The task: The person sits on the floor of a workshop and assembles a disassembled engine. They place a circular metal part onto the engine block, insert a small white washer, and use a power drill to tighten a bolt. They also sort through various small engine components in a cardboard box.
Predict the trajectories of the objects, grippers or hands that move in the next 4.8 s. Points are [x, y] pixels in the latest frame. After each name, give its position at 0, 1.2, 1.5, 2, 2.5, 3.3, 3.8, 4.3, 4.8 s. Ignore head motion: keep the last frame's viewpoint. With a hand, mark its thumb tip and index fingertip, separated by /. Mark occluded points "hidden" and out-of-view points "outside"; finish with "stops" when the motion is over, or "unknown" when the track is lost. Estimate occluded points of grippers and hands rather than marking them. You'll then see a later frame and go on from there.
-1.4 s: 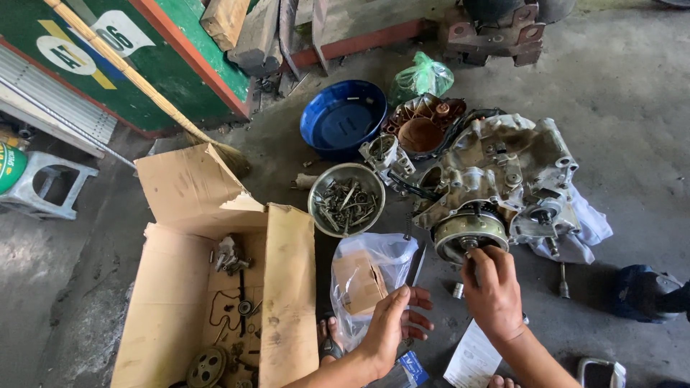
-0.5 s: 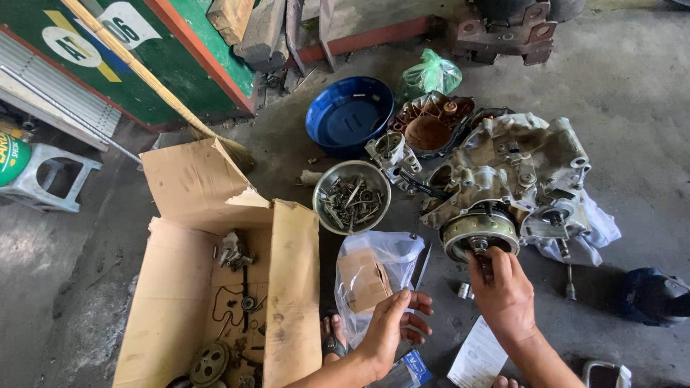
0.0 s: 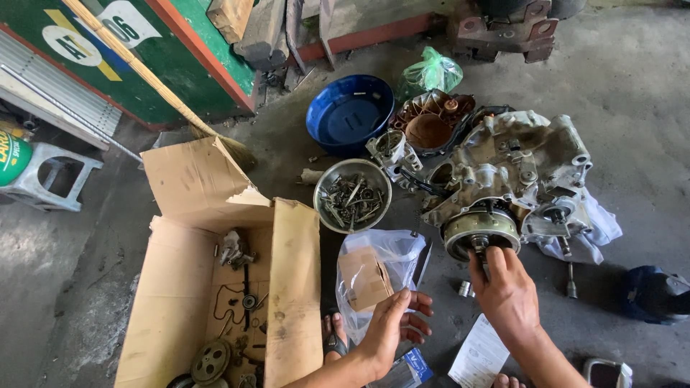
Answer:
teal cordless impact wrench: [662, 296] [662, 296] [662, 296] [662, 296] [662, 296] outside [634, 303] [486, 329] [482, 324]
chrome socket: hidden hidden hidden outside outside outside [615, 254] [456, 281] [469, 271]
left hand: [403, 289]/[426, 304] [405, 290]/[428, 307] [407, 291]/[429, 308] [410, 292]/[430, 310] [399, 295]/[417, 313] [416, 304]/[429, 327] [453, 288]/[470, 306] [448, 267]/[468, 288] [481, 270]/[498, 293]
right hand: [473, 260]/[488, 257] [479, 247]/[486, 269] [470, 251]/[490, 269] [466, 268]/[479, 252] [587, 309]/[601, 313] [680, 275]/outside unknown

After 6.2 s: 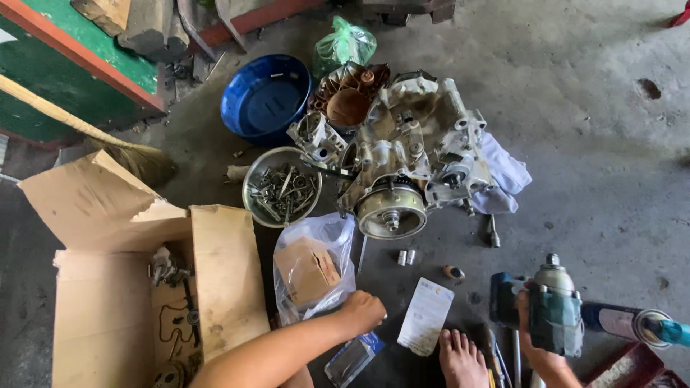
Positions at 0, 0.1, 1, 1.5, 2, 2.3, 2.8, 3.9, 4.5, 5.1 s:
teal cordless impact wrench: [550, 310] [553, 307] hidden hidden [450, 329] [433, 323] [417, 303] [409, 297] [410, 291] [408, 291]
chrome socket: [402, 258] [402, 258] [400, 290] [399, 297] [400, 298] [406, 281] [404, 240] [399, 231] stops
left hand: [380, 324]/[373, 319] [386, 302]/[385, 298] [391, 280]/[402, 282] [398, 285]/[409, 289] [405, 282]/[404, 298] [413, 260]/[407, 285] [403, 244]/[419, 252] [390, 209]/[426, 204] [393, 211]/[424, 207] [396, 214]/[422, 208]

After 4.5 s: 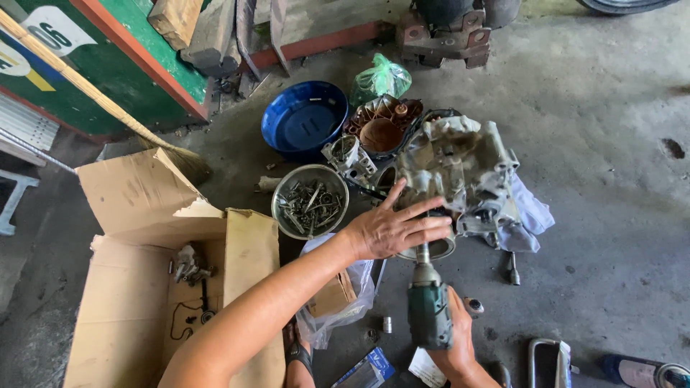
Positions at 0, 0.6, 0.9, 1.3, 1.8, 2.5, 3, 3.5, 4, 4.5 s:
teal cordless impact wrench: [429, 310] [424, 303] [422, 301] [423, 303] [430, 311] [426, 300] [424, 297] [427, 296] [443, 320] [451, 332]
left hand: [418, 233]/[449, 232] [420, 236]/[446, 233] [420, 237]/[445, 232] [420, 237]/[445, 233] [420, 236]/[445, 234] [420, 237]/[446, 232] [420, 237]/[446, 231] [421, 237]/[444, 231] [407, 236]/[443, 230] [423, 263]/[428, 261]

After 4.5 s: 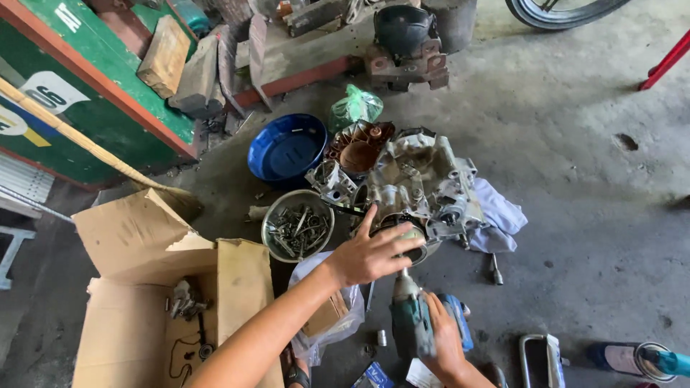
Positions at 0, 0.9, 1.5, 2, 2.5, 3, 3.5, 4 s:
teal cordless impact wrench: [414, 321] [599, 283] [601, 281] [593, 280] [510, 285] stops
chrome socket: [403, 271] [628, 246] [629, 244] [623, 243] [616, 244] [607, 244] [607, 244] hidden
left hand: [401, 268]/[405, 265] [388, 247]/[372, 218] [402, 228]/[381, 202] [310, 218]/[310, 210] [342, 245]/[339, 225] [359, 250]/[338, 197] [360, 247]/[360, 202] [366, 261]/[356, 219]
right hand: [415, 328]/[422, 296] [575, 277]/[583, 278] [573, 272]/[574, 283] [561, 309]/[586, 319] [473, 254]/[486, 239] [443, 243]/[482, 205] [451, 238]/[472, 201] [456, 229]/[456, 215]

